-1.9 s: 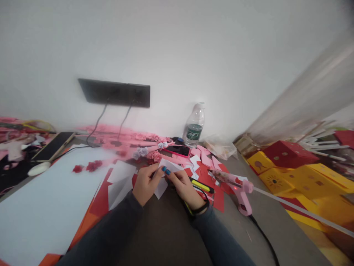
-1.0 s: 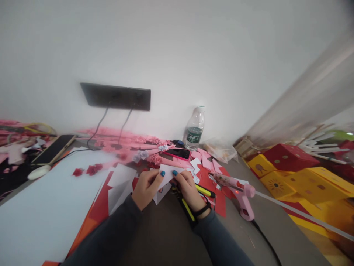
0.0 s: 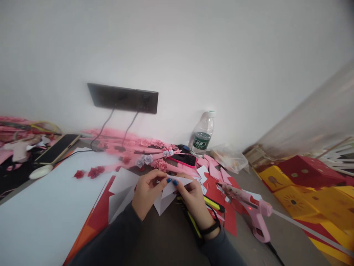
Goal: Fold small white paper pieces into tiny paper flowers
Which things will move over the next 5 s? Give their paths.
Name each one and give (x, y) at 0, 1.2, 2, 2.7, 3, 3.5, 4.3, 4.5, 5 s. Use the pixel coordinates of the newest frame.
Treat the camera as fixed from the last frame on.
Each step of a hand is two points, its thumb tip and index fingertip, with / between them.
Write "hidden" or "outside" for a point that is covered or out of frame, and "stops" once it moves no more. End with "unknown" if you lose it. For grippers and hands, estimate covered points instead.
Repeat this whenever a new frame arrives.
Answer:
small folded white paper: (173, 184) (175, 182) (169, 181) (179, 174) (172, 179) (172, 182) (162, 180) (156, 174) (162, 179)
black and yellow snips: (195, 208) (195, 208) (195, 208) (195, 208) (195, 208) (195, 208) (195, 208) (195, 208) (188, 203)
left hand: (168, 178)/(168, 180) (166, 177)/(165, 181) (175, 182)/(168, 179) (175, 181)/(166, 189) (165, 171)/(162, 183) (167, 176)/(164, 182) (175, 185)/(168, 186) (169, 176)/(163, 190) (177, 186)/(172, 188)
right hand: (174, 179)/(172, 185) (170, 183)/(167, 190) (175, 181)/(173, 201) (189, 172)/(187, 190) (178, 177)/(179, 192) (179, 175)/(177, 192) (179, 176)/(178, 189) (172, 198)/(174, 188) (190, 209)/(188, 185)

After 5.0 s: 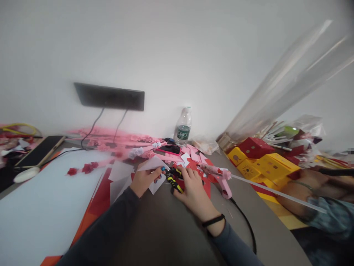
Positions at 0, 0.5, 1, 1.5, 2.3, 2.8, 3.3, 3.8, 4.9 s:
black and yellow snips: (176, 181) (186, 187) (192, 199) (189, 201) (182, 206) (179, 206) stops
left hand: (166, 167)/(162, 171) (162, 161)/(161, 179) (164, 162)/(162, 183) (173, 173)/(170, 178) (173, 171)/(172, 191) (173, 172)/(171, 194) (174, 175)/(170, 196) (173, 173)/(169, 197) (173, 173)/(165, 197)
right hand: (178, 188)/(175, 169) (192, 199)/(188, 189) (193, 214)/(181, 200) (188, 213)/(176, 204) (180, 219)/(174, 202) (177, 226)/(169, 200) (175, 226)/(169, 203) stops

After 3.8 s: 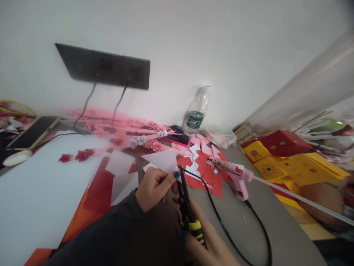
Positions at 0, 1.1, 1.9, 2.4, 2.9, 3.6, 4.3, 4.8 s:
small folded white paper: (164, 161) (164, 161) (164, 161) (164, 161) (163, 161) (163, 162) (164, 163) (157, 157)
black and yellow snips: (187, 211) (186, 212) (187, 213) (188, 213) (187, 213) (186, 213) (190, 212) (206, 206)
left hand: (182, 171)/(174, 196) (182, 172)/(170, 198) (179, 173)/(171, 199) (178, 174)/(173, 200) (178, 174)/(173, 200) (178, 174)/(173, 200) (180, 175)/(176, 204) (172, 166)/(173, 190)
right hand: (181, 233)/(173, 205) (181, 236)/(172, 202) (181, 234)/(172, 200) (181, 236)/(172, 199) (180, 235)/(172, 199) (177, 232)/(171, 201) (184, 227)/(176, 198) (200, 218)/(193, 200)

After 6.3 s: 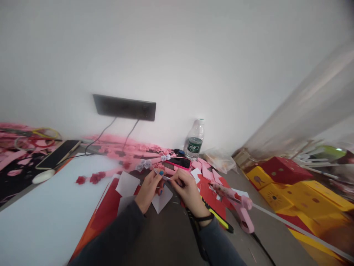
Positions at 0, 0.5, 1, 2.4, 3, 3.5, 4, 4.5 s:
small folded white paper: (166, 177) (170, 182) (167, 179) (172, 180) (169, 189) (169, 192) stops
left hand: (165, 170)/(166, 175) (167, 183)/(172, 176) (165, 174)/(166, 176) (174, 185)/(171, 184) (169, 180)/(167, 187) stops
right hand: (171, 178)/(172, 184) (178, 175)/(178, 182) (170, 179)/(171, 180) (172, 177)/(172, 182) (170, 180)/(166, 183) (170, 179)/(172, 192) (171, 180)/(172, 196) (170, 180)/(173, 197)

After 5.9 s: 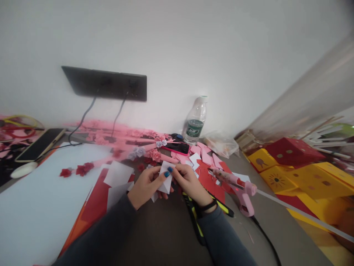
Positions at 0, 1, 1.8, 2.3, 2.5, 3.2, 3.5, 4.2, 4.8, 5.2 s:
small folded white paper: (166, 177) (167, 173) (172, 170) (171, 178) (171, 179) (172, 178) (171, 179) (177, 168) (170, 182) (170, 181)
left hand: (171, 172)/(173, 176) (174, 176)/(172, 178) (183, 177)/(179, 191) (170, 169)/(168, 183) (171, 170)/(168, 185) (170, 172)/(167, 185) (169, 169)/(164, 180) (182, 189)/(175, 201) (161, 165)/(157, 182) (167, 170)/(160, 185)
right hand: (169, 167)/(173, 181) (171, 164)/(175, 178) (175, 158)/(175, 170) (168, 164)/(170, 174) (169, 164)/(170, 175) (171, 163)/(172, 174) (168, 164)/(170, 176) (181, 154)/(179, 166) (165, 167)/(165, 179) (167, 165)/(170, 177)

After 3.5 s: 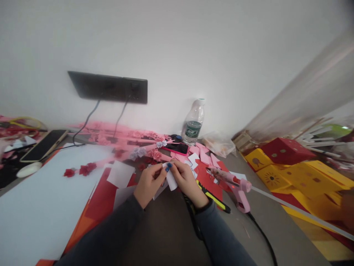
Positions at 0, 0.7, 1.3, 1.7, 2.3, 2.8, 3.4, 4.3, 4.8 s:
small folded white paper: (171, 177) (177, 167) (170, 180) (170, 179) (175, 170) (164, 161) (163, 161) (163, 166) (168, 167)
left hand: (169, 168)/(164, 178) (181, 186)/(175, 197) (162, 164)/(158, 180) (167, 169)/(161, 183) (170, 173)/(168, 185) (162, 161)/(161, 167) (166, 166)/(163, 164) (157, 156)/(162, 162) (169, 167)/(166, 169)
right hand: (168, 163)/(170, 174) (180, 153)/(179, 165) (165, 166)/(165, 178) (167, 163)/(170, 175) (176, 157)/(176, 168) (168, 164)/(169, 170) (172, 161)/(173, 162) (171, 161)/(171, 165) (184, 159)/(170, 166)

